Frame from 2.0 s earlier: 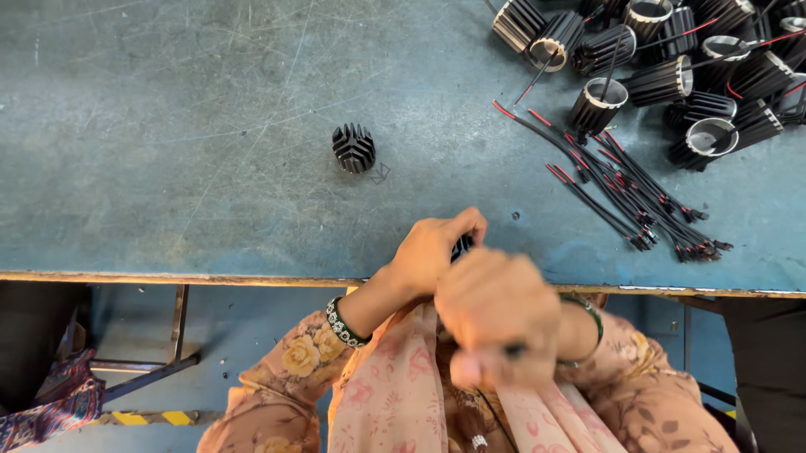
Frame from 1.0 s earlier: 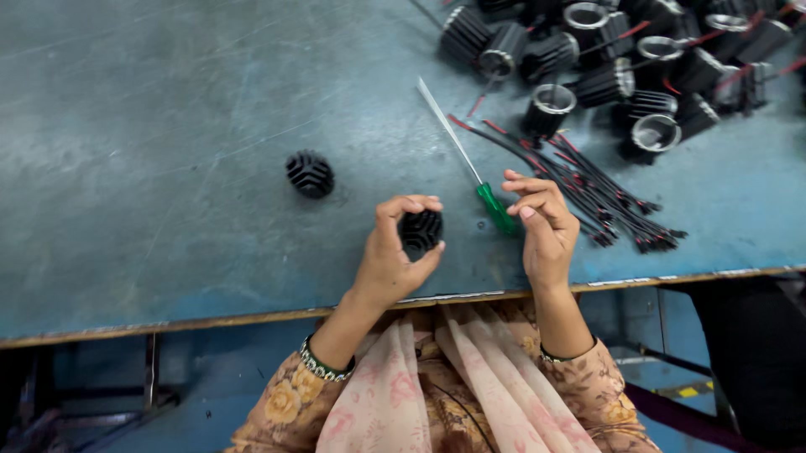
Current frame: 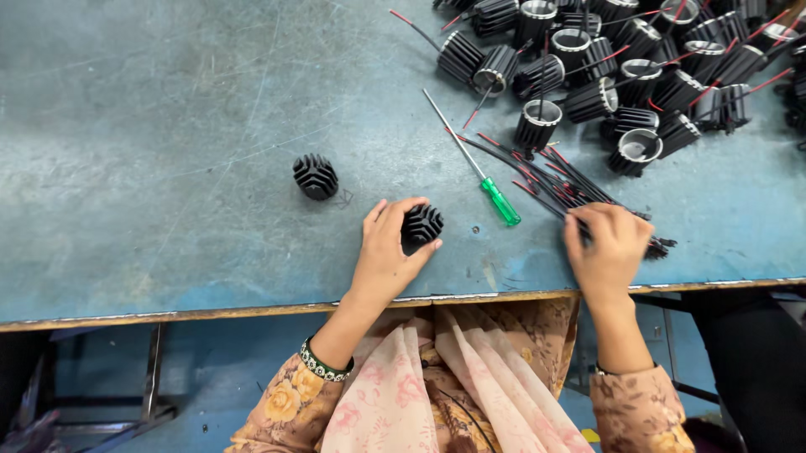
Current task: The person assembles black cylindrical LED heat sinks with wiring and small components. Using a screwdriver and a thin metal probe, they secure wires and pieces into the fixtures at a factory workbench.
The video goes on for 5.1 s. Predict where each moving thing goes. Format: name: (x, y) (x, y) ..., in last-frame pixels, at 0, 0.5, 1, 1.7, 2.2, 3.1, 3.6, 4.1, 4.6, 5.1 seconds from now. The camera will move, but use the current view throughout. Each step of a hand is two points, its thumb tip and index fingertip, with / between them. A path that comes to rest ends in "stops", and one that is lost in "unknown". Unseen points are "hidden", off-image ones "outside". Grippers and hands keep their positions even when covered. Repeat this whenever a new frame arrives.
black finned heat sink: (422, 224) (429, 231) (426, 233) (426, 237) (431, 241) (431, 246) (442, 267) (433, 253) (438, 259) (429, 261)
black wire with red tip: hidden (526, 272) (498, 281) (501, 282) (502, 281) (485, 268) (473, 299) (470, 289) (469, 284) (473, 293)
left hand: (437, 243)/(424, 204) (444, 254)/(433, 209) (442, 249)/(427, 215) (444, 250)/(425, 218) (441, 254)/(431, 222) (447, 251)/(427, 228) (447, 258)/(451, 258) (451, 261)/(461, 260) (442, 253)/(452, 246) (446, 256)/(443, 241)
right hand: (570, 215)/(576, 213) (567, 285)/(576, 278) (528, 299)/(535, 289) (520, 296)/(525, 288) (517, 294)/(525, 286) (496, 275)/(504, 266) (484, 313)/(489, 311) (480, 301)/(486, 302) (473, 297)/(481, 292) (457, 278)/(465, 311)

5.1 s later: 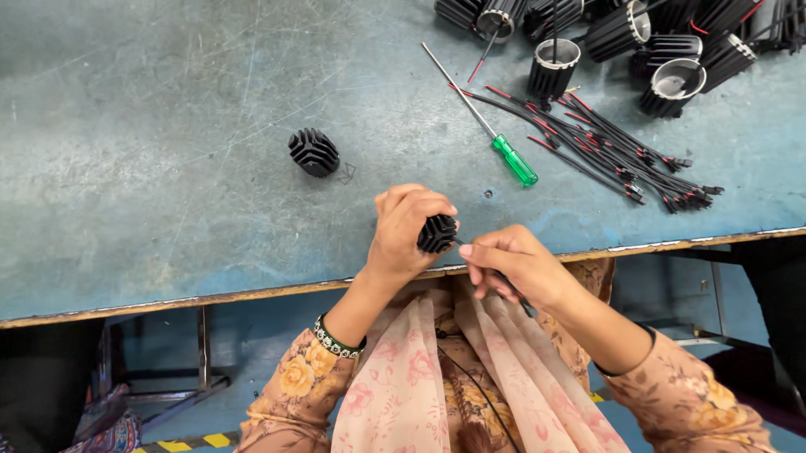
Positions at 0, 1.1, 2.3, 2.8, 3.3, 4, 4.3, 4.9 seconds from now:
black finned heat sink: (436, 232) (419, 200) (448, 212) (794, 120) (755, 55) stops
black finned heat sink: (314, 152) (314, 152) (314, 152) (314, 152) (314, 152) (354, 152) (358, 158) (359, 157)
black wire with red tip: (485, 262) (381, 167) (483, 224) outside outside stops
left hand: (455, 225)/(448, 209) (426, 191)/(416, 172) (423, 201)/(441, 179) (325, 171)/(312, 151) (311, 180)/(257, 154) (373, 171)/(335, 127) (379, 177)/(344, 136) (380, 177)/(345, 137)
right hand: (469, 247)/(480, 280) (439, 224)/(443, 213) (472, 223)/(477, 210) outside (744, 106)/(798, 82) (574, 164)/(579, 148) (599, 134)/(604, 120) (605, 150)/(607, 140)

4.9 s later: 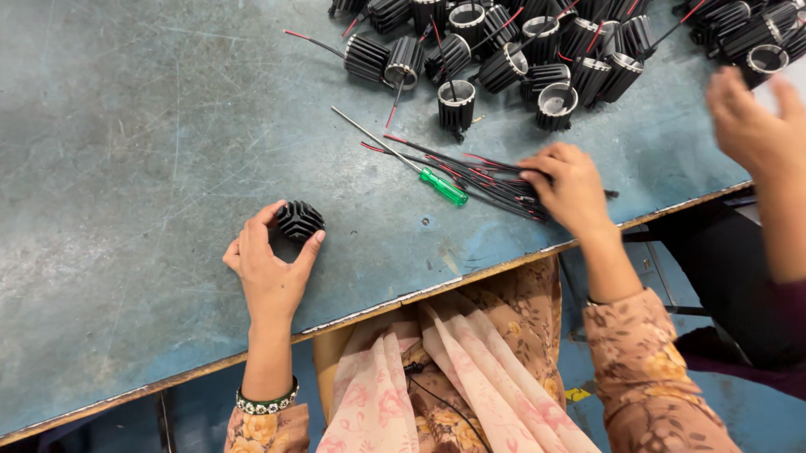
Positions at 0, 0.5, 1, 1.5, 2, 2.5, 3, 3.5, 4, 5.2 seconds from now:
black finned heat sink: (298, 221) (297, 222) (290, 235) (309, 241) (378, 245) (391, 236) (399, 241) (406, 239) (410, 241) (411, 233)
green-handled screwdriver: (405, 160) (405, 160) (406, 173) (534, 207) (481, 226) (530, 219) (532, 234) (515, 275) (478, 278) hidden
left hand: (322, 237)/(281, 206) (322, 237)/(280, 205) (312, 247)/(273, 219) (333, 256)/(292, 225) (399, 269)/(366, 228) (409, 256)/(379, 218) (412, 258)/(389, 221) (415, 259)/(396, 223) (419, 258)/(401, 221) (427, 228)/(409, 209)
right hand: (524, 173)/(524, 164) (471, 168)/(475, 161) (443, 203)/(455, 192) (523, 220)/(532, 204) (532, 229)/(521, 204) (654, 213)/(625, 225) (715, 258)/(674, 253) (566, 327)/(631, 319) (588, 330)/(576, 322) (382, 318)/(410, 304)

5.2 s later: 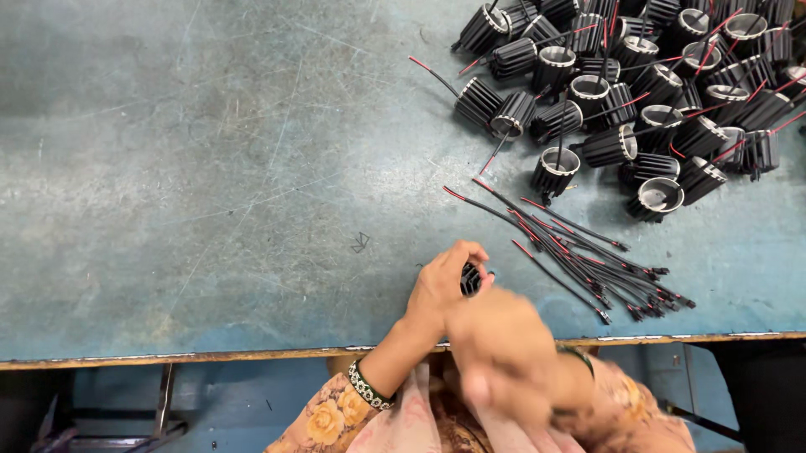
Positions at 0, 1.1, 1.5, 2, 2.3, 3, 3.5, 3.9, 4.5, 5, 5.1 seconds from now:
black finned heat sink: (471, 278) (469, 284) (472, 290) (467, 271) (471, 283) (420, 235) (396, 228) (419, 243) (412, 246) (395, 287) (402, 289)
green-handled screwdriver: hidden hidden (534, 294) (510, 325) (504, 294) (491, 234) (463, 221) stops
black wire with red tip: (560, 283) (560, 283) (560, 283) (560, 283) (560, 283) (560, 283) (551, 272) (568, 284) (496, 312) (523, 308) (511, 301)
left hand: (490, 280)/(479, 256) (482, 286)/(475, 263) (480, 292)/(474, 269) (486, 289)/(474, 262) (482, 292)/(476, 264) (409, 243)/(386, 212) (359, 233)/(393, 222) (388, 247)/(429, 223) (388, 254)/(425, 231) (417, 307)/(396, 261) (422, 307)/(400, 263)
right hand: (469, 388)/(487, 373) (496, 401)/(513, 387) (636, 282)/(610, 301) (487, 336)/(508, 337) (615, 406)/(605, 398) (539, 276)/(544, 279) (552, 279)/(559, 269) (565, 281)/(570, 284) (490, 321)/(497, 309) (519, 313)/(522, 303) (515, 314)/(517, 304)

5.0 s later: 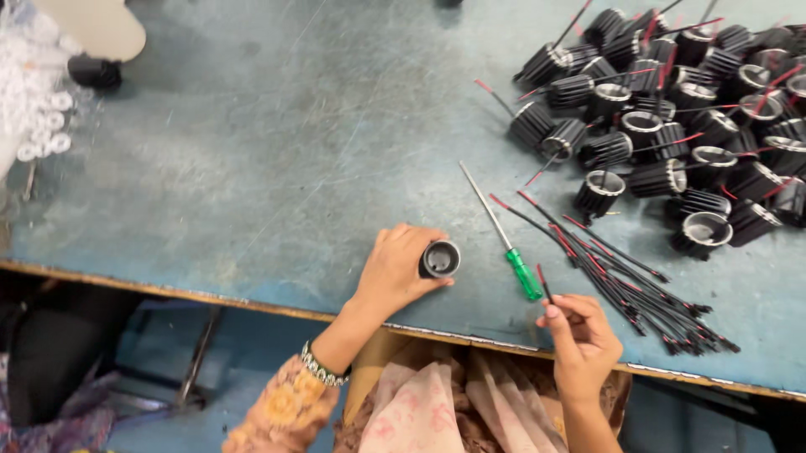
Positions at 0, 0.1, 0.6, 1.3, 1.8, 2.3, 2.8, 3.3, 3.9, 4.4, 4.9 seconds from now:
black finned heat sink: (438, 259) (444, 262) (486, 221) (469, 226) (476, 236) (482, 240) (490, 246) (489, 246) (490, 245) (490, 246) (481, 248)
black wire with red tip: (553, 307) (543, 299) (529, 294) (508, 299) (513, 300) (522, 302) (516, 288) (517, 287) (517, 283) (517, 282) (498, 281)
left hand: (455, 281)/(443, 236) (459, 282)/(446, 238) (462, 219)/(486, 206) (440, 215)/(480, 228) (461, 232)/(477, 228) (477, 242)/(479, 227) (491, 254)/(486, 231) (488, 255)/(484, 228) (491, 252)/(483, 229) (493, 254)/(484, 229) (483, 245)/(484, 226)
right hand: (548, 307)/(552, 298) (544, 307)/(547, 298) (529, 302)/(533, 291) (512, 307)/(512, 297) (517, 308)/(516, 298) (527, 308)/(523, 297) (517, 295)/(517, 285) (517, 291)/(522, 285) (518, 288)/(529, 288) (518, 287)/(533, 279) (495, 285)/(502, 278)

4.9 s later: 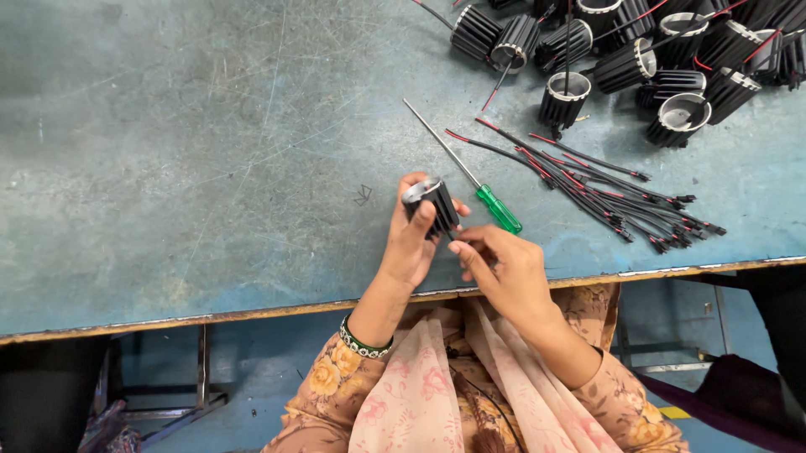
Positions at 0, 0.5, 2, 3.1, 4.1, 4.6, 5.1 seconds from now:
black finned heat sink: (431, 208) (416, 216) (416, 219) (414, 223) (375, 220) (379, 218) (422, 226)
green-handled screwdriver: (469, 174) (469, 174) (469, 174) (469, 174) (469, 174) (482, 206) (663, 267)
black wire with red tip: (457, 240) (438, 245) (441, 243) (442, 248) (515, 186) hidden hidden
left hand: (429, 207)/(432, 179) (407, 197)/(430, 194) (407, 204)/(428, 201) (423, 213)/(431, 209) (354, 221)/(376, 191) (397, 233)/(376, 198) (433, 257)/(422, 201)
right hand: (454, 245)/(461, 235) (435, 247)/(443, 244) (436, 246)/(443, 246) (435, 248)/(447, 251) (507, 203)/(516, 185) (532, 224)/(547, 211) outside/(782, 295)

